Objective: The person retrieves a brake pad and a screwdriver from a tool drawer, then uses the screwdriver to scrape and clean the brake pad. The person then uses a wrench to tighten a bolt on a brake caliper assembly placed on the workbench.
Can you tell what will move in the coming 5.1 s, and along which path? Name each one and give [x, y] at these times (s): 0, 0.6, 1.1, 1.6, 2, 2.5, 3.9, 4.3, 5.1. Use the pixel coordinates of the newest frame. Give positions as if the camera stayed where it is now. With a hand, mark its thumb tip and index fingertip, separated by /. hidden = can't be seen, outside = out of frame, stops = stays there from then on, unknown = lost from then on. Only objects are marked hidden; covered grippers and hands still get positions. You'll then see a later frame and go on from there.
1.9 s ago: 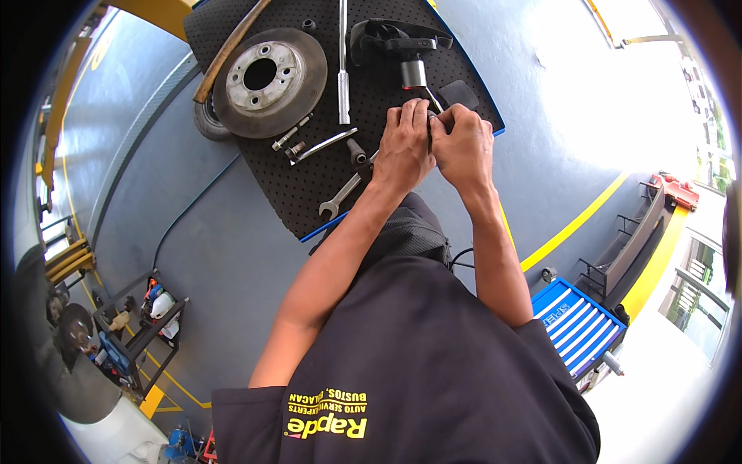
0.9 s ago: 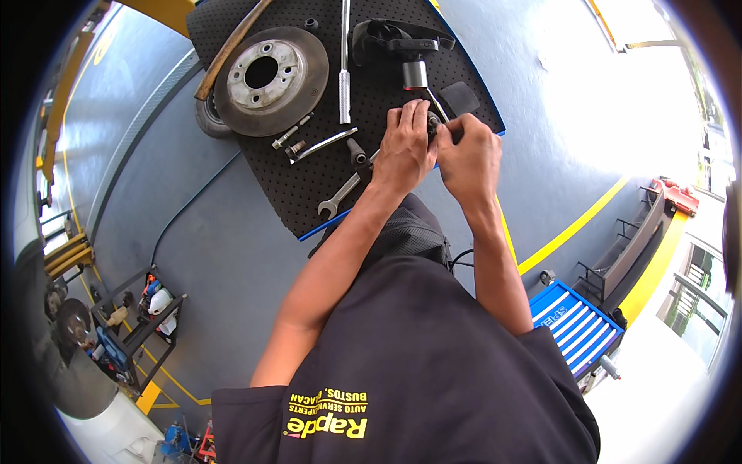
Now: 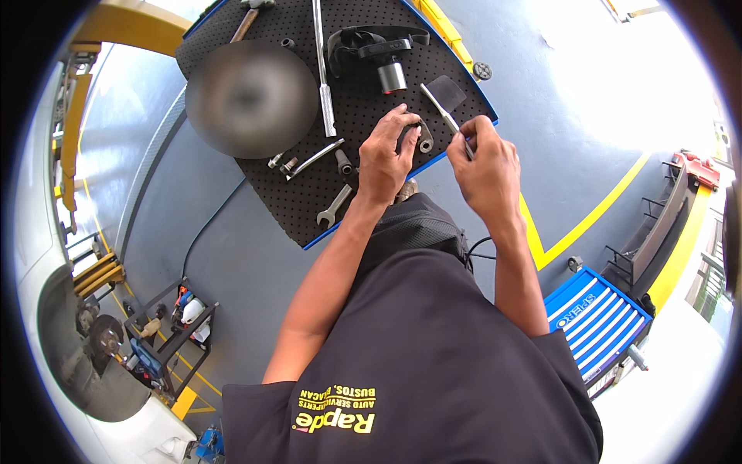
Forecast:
thin metal screwdriver with dark tip: [449, 118] [455, 167] hidden hidden hidden [432, 138] [443, 138] [448, 145] [443, 140]
metal brake caliper bracket: [419, 138] [414, 137] [408, 134] [404, 130] [410, 133] [418, 133] [402, 166] stops
right hand: [457, 139]/[465, 140] [444, 159]/[446, 156] [423, 136]/[426, 127] [414, 142]/[425, 144] [423, 133]/[427, 137] [424, 133]/[433, 139] [431, 133]/[438, 134] [432, 138]/[444, 140] [429, 133]/[438, 136]

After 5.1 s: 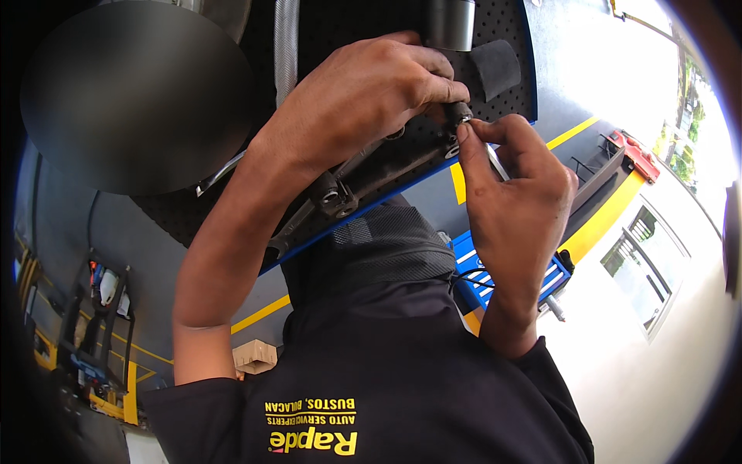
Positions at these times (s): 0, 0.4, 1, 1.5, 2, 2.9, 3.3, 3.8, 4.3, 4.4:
thin metal screwdriver with dark tip: [494, 160] [501, 176] [501, 176] [489, 161] [499, 176] [488, 166] [487, 156] [504, 187] [492, 172] [484, 161]
left hand: [427, 103]/[452, 91] [425, 104]/[451, 91] [427, 108]/[455, 92] [425, 109]/[455, 93] [425, 107]/[459, 92] [434, 120]/[468, 104] [423, 104]/[457, 90] stops
right hand: [473, 138]/[484, 146] [477, 151]/[492, 162] [477, 147]/[489, 158] [468, 143]/[483, 154] [472, 146]/[487, 157] [479, 158]/[489, 164] [468, 139]/[482, 152] [480, 156]/[494, 165] [476, 152]/[488, 158] [470, 144]/[482, 150]

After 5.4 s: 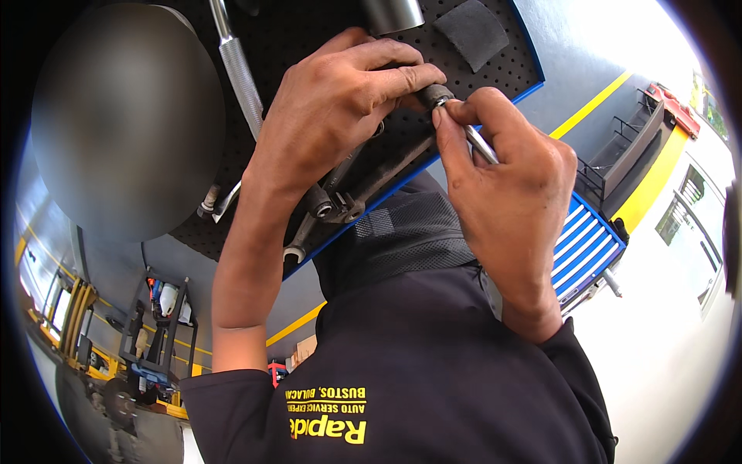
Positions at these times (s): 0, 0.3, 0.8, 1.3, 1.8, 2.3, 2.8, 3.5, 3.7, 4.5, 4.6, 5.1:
thin metal screwdriver with dark tip: [477, 139] [477, 141] [498, 172] [475, 154] [479, 141] [505, 174] [484, 151] [508, 185] [477, 152] [489, 156] [484, 153] [475, 153]
right hand: [458, 125]/[473, 126] [456, 126]/[475, 131] [467, 141]/[481, 144] [466, 133]/[476, 136] [463, 131]/[485, 133] [473, 139]/[488, 141] [458, 130]/[478, 129] [471, 148]/[488, 151] [457, 132]/[475, 136] [470, 140]/[488, 142] [465, 138]/[484, 138] [461, 144]/[478, 150]

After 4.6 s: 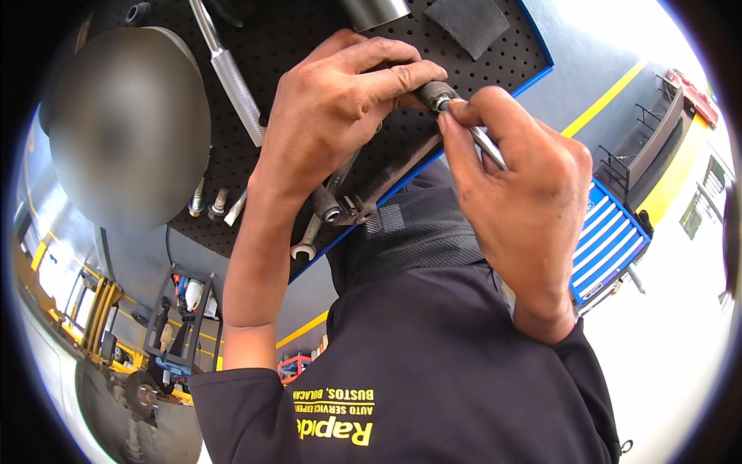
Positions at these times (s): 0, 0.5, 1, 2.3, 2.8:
thin metal screwdriver with dark tip: [482, 142] [472, 142] [447, 104] hidden [471, 92]
metal brake caliper bracket: [398, 161] [390, 160] [375, 144] [391, 125] [392, 120]
left hand: [389, 92]/[435, 66] [400, 93]/[430, 66] [395, 80]/[420, 51] [406, 64]/[429, 43] [404, 62]/[433, 45]
right hand: [461, 126]/[481, 126] [456, 133]/[475, 139] [447, 111]/[466, 114] [461, 93]/[462, 80] [475, 103]/[479, 88]

